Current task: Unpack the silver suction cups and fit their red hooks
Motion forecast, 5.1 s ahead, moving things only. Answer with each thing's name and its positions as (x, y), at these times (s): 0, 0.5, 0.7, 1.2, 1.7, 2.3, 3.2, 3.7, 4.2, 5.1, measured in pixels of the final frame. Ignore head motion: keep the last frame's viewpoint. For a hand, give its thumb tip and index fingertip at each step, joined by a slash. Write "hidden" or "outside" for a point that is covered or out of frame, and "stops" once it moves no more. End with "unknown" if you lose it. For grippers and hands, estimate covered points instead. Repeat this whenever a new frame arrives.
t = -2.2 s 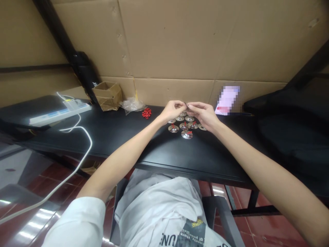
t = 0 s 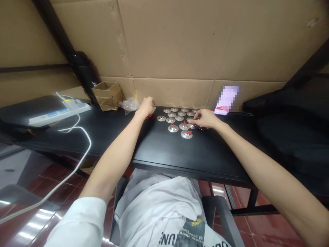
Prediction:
silver suction cup: (190, 120) (189, 122) (190, 121) (191, 112) (187, 110) (186, 109) (185, 108) stops
small red hook: hidden (166, 108) (168, 108) (173, 107) (184, 110) (184, 108) (181, 108) (183, 108) hidden hidden
left hand: (154, 110)/(156, 106) (165, 112)/(170, 107) (170, 112)/(169, 108) (174, 108)/(175, 109) (185, 112)/(185, 113) (184, 109)/(186, 110) (182, 110)/(183, 110) (184, 108)/(183, 109) (187, 105)/(183, 110) (185, 108)/(185, 109)
right hand: (188, 121)/(195, 122) (190, 126)/(189, 120) (189, 123)/(189, 120) (187, 111)/(188, 116) (187, 105)/(187, 109) (188, 105)/(185, 107) (187, 106)/(184, 106) (186, 106)/(183, 104) (183, 108)/(182, 104) (185, 106)/(183, 103)

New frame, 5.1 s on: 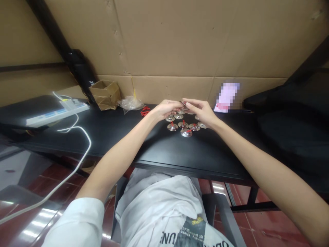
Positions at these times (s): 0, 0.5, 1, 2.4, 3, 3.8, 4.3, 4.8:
silver suction cup: (182, 104) (187, 104) (191, 118) hidden hidden hidden hidden hidden
silver suction cup: (179, 116) (179, 116) (179, 116) (189, 119) (190, 115) (184, 107) (183, 106) (183, 105)
small red hook: hidden hidden hidden hidden (175, 107) (183, 109) (181, 105) hidden
left hand: (185, 106)/(184, 107) (185, 105)/(183, 106) (165, 112)/(165, 111) unknown
right hand: (184, 104)/(182, 100) (186, 103)/(189, 104) (194, 113)/(192, 115) (186, 122)/(187, 116) (186, 119)/(184, 115) (187, 102)/(185, 106) (185, 105)/(184, 104) (183, 107)/(185, 102)

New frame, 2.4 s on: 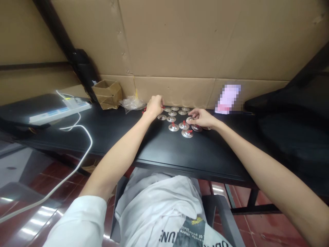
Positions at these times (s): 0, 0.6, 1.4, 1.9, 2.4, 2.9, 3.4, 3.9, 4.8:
silver suction cup: (190, 120) (191, 116) (186, 108) (184, 107) (184, 105) (185, 105) (183, 107) (182, 108) (185, 104)
small red hook: hidden (176, 108) (184, 110) (182, 106) hidden hidden hidden hidden (182, 104)
right hand: (187, 123)/(188, 116) (187, 119)/(185, 116) (188, 102)/(186, 107) (186, 105)/(186, 105) (184, 108)/(187, 103) (185, 107)/(188, 102) (183, 113)/(184, 105) (182, 114)/(182, 106) (186, 105)/(186, 102)

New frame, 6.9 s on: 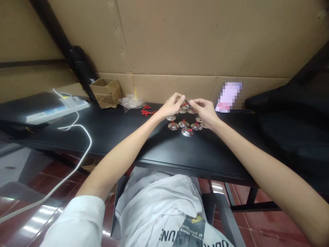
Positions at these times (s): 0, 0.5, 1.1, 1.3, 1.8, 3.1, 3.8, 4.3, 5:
silver suction cup: (187, 104) (189, 102) (185, 108) (185, 116) (184, 117) (185, 117) (184, 117) (184, 117) hidden
left hand: (186, 96)/(185, 100) (192, 104)/(187, 101) (183, 97)/(180, 100) (173, 110)/(172, 109) (171, 121)/(172, 118) (176, 121)/(174, 119) (176, 121)/(176, 117) (176, 121)/(176, 117) (157, 113)/(161, 109)
right hand: (188, 100)/(189, 104) (188, 98)/(189, 104) (186, 106)/(189, 110) (186, 111)/(187, 113) (186, 109)/(185, 116) (185, 119)/(182, 113) (188, 114)/(184, 113) (186, 115)/(183, 113) (176, 122)/(170, 119)

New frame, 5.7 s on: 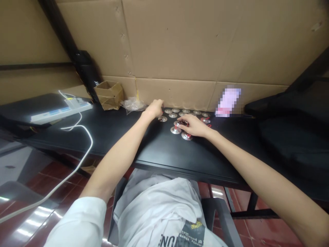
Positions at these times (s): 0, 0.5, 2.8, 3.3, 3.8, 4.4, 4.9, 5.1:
silver suction cup: (177, 124) (178, 127) (187, 119) (188, 116) (189, 111) (191, 106) stops
left hand: (159, 114)/(164, 108) (159, 120)/(161, 115) unknown
right hand: (179, 126)/(176, 122) (180, 130)/(177, 123) (184, 122)/(181, 116) (185, 113)/(187, 117) (197, 102)/(193, 106) (193, 102)/(188, 105) stops

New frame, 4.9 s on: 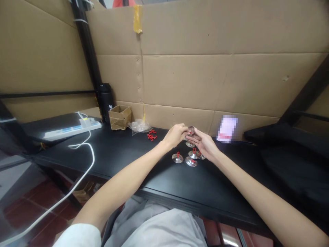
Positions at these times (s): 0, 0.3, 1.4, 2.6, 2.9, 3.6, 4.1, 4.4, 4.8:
silver suction cup: (191, 131) (191, 132) (188, 131) (189, 130) (189, 132) (191, 133) (189, 136) (183, 149) (182, 149)
left hand: (189, 133)/(190, 135) (189, 133)/(190, 135) (193, 131)/(189, 135) (187, 129)/(186, 127) (189, 128)/(191, 132) (188, 127)/(191, 133) (183, 129)/(183, 130) (181, 125)/(183, 127) (182, 117)/(186, 127)
right hand: (194, 128)/(190, 131) (194, 129)/(190, 131) (191, 135)/(188, 128) (191, 132)/(191, 130) (190, 134)/(190, 131) (194, 129)/(193, 131) (191, 132)/(192, 135) (184, 145)/(183, 147) (184, 148)/(182, 149)

